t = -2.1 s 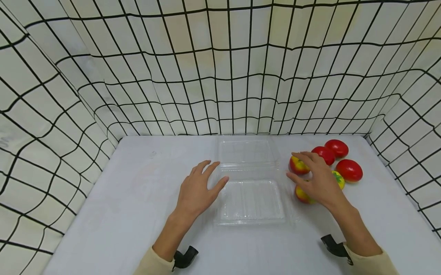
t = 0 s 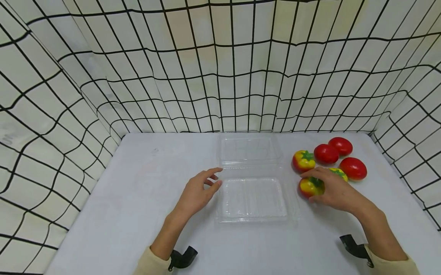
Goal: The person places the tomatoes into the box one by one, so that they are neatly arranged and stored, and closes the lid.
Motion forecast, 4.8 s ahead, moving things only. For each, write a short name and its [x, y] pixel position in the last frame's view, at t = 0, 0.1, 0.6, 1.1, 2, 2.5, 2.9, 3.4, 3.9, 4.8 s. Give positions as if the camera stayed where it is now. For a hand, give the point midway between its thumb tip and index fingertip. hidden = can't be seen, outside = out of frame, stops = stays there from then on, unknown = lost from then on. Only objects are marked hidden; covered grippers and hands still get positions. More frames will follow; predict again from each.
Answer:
red and yellow tomato with green stem: [311, 187] [311, 187] [307, 182] [303, 179] [298, 166] [287, 166] [279, 167] [271, 168] [263, 171] [254, 173]
right hand: [294, 189] [294, 189] [295, 183] [293, 179] [289, 166] [278, 166] [272, 167] [264, 168] [256, 170] [247, 173]

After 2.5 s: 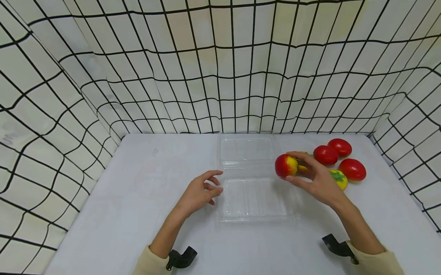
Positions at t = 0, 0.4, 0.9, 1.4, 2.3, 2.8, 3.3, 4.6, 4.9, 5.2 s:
red and yellow tomato with green stem: [287, 167] [279, 168] [271, 169] [263, 172] [254, 174] [250, 175] [247, 176] [233, 182] stops
right hand: [278, 167] [271, 168] [264, 169] [256, 171] [247, 174] [243, 173] [240, 174] [227, 179] stops

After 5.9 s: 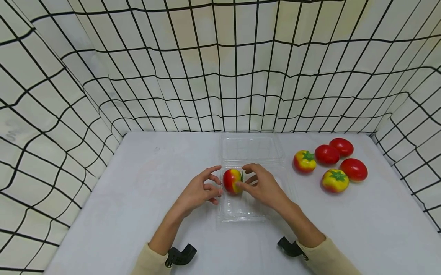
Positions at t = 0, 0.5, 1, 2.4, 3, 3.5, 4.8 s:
right hand: [230, 176] [237, 173] [247, 166] [275, 154] [284, 153] [290, 151] [291, 157]

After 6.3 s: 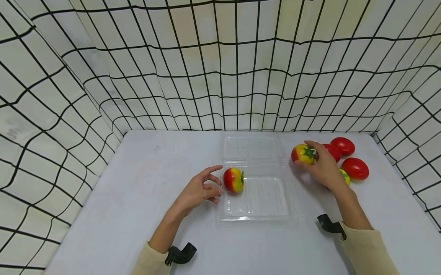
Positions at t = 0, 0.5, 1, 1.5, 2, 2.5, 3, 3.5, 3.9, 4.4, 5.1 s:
red and yellow tomato with green stem: [303, 155] [301, 154] [295, 151] [293, 153] [288, 155] [281, 159] [275, 162] [270, 165] [267, 169] [265, 171] [257, 177]
right hand: [292, 153] [289, 152] [285, 150] [282, 151] [278, 152] [272, 156] [267, 161] [263, 165] [259, 168] [257, 170] [250, 177]

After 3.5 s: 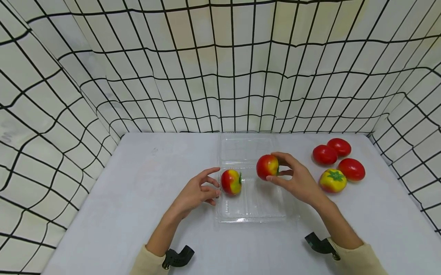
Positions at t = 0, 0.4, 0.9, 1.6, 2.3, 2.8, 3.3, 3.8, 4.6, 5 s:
red and yellow tomato with green stem: [267, 167] [264, 170] [262, 172] [255, 179] [252, 188] [248, 196] [243, 201] [240, 202] [236, 204] [235, 203]
right hand: [260, 166] [257, 169] [255, 171] [247, 179] [244, 188] [238, 195] [234, 200] [231, 199] [228, 200] [227, 200]

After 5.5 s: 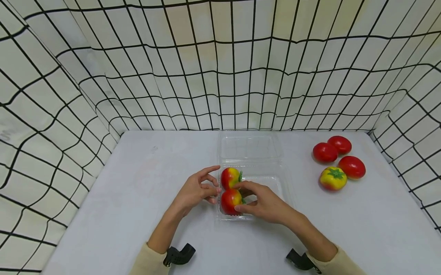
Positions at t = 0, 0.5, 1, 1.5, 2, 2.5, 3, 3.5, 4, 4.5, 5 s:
right hand: [224, 199] [226, 198] [247, 182] [275, 167] [300, 162] [317, 163] [322, 167] [318, 172] [319, 175] [317, 180] [316, 176]

